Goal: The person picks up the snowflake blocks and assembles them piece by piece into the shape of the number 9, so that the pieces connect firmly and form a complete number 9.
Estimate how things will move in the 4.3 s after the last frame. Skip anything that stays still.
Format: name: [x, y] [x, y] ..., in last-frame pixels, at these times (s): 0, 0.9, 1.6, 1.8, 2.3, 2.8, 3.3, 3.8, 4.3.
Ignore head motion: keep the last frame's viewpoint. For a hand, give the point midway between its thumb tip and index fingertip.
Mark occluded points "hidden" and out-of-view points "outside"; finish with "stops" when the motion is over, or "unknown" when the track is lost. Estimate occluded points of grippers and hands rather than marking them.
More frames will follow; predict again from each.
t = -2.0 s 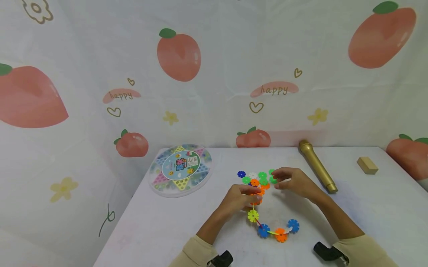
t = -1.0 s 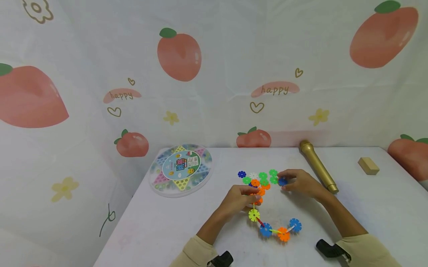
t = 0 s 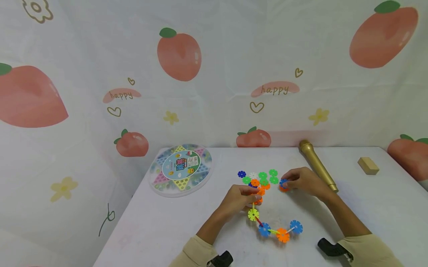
blue snowflake block: [284, 183] [271, 191] [268, 191] [267, 191] [266, 192] [265, 187] [266, 189] [264, 190] [263, 192]
right hand: [283, 185] [268, 189] [264, 190] [264, 190] [263, 190] [265, 186] [266, 187] [264, 188] [269, 184]

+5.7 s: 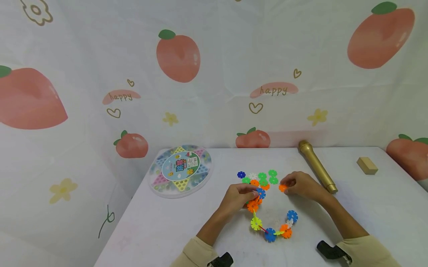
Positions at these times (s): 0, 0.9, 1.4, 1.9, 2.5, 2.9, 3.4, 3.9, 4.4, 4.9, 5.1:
curved chain of multicolored snowflake blocks: [270, 235] [270, 235] [273, 235] [276, 235] [275, 236] [275, 237] [277, 238] [281, 237] stops
orange snowflake block: [283, 188] [283, 188] [273, 188] [267, 190] [265, 190] [263, 190] [262, 191] stops
right hand: [282, 190] [282, 191] [273, 191] [268, 193] [267, 193] [267, 195] [265, 198] [266, 197] [262, 198] [269, 189] [273, 182]

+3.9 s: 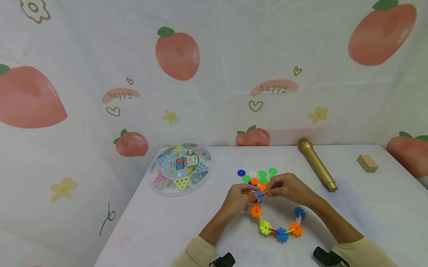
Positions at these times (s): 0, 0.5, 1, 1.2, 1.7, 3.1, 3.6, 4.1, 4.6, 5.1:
green snowflake block: [273, 178] [273, 178] [273, 178] [273, 178] [273, 178] [275, 181] [270, 186] [270, 189] stops
right hand: [266, 195] [262, 196] [269, 187] [273, 180] [273, 175] [275, 184] [269, 186] [269, 189] stops

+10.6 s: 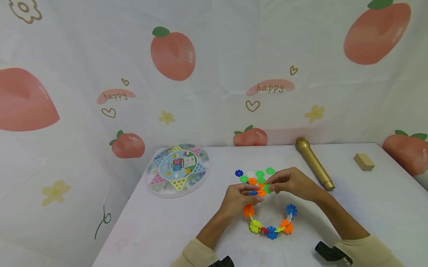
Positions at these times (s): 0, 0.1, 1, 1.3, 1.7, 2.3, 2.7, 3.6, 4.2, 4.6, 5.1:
curved chain of multicolored snowflake blocks: [272, 233] [272, 233] [274, 232] [274, 232] [276, 232] [277, 232] [284, 233] stops
blue snowflake block: [253, 193] [253, 193] [251, 192] [251, 192] [253, 193] [253, 192] [253, 204] [249, 206] stops
orange snowflake block: [261, 191] [261, 191] [260, 191] [260, 190] [262, 191] [260, 190] [258, 193] [255, 200] stops
green snowflake block: [267, 189] [267, 189] [265, 189] [264, 189] [266, 188] [266, 187] [265, 190] [259, 193] stops
right hand: [268, 189] [267, 188] [264, 189] [264, 189] [265, 188] [266, 185] [264, 187] [265, 181] [270, 171] stops

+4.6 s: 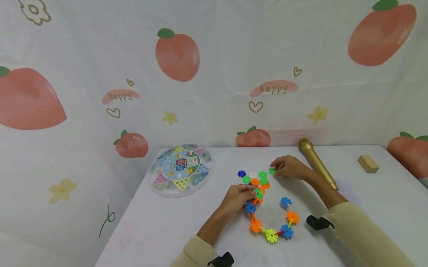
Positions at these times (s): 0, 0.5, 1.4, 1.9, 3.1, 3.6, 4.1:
curved chain of multicolored snowflake blocks: [286, 232] [287, 232] [288, 232] [288, 233] [286, 239] stops
green snowflake block: [272, 171] [273, 172] [268, 184] [266, 190] [265, 193] stops
right hand: [271, 172] [271, 174] [270, 187] [268, 193] [268, 197] stops

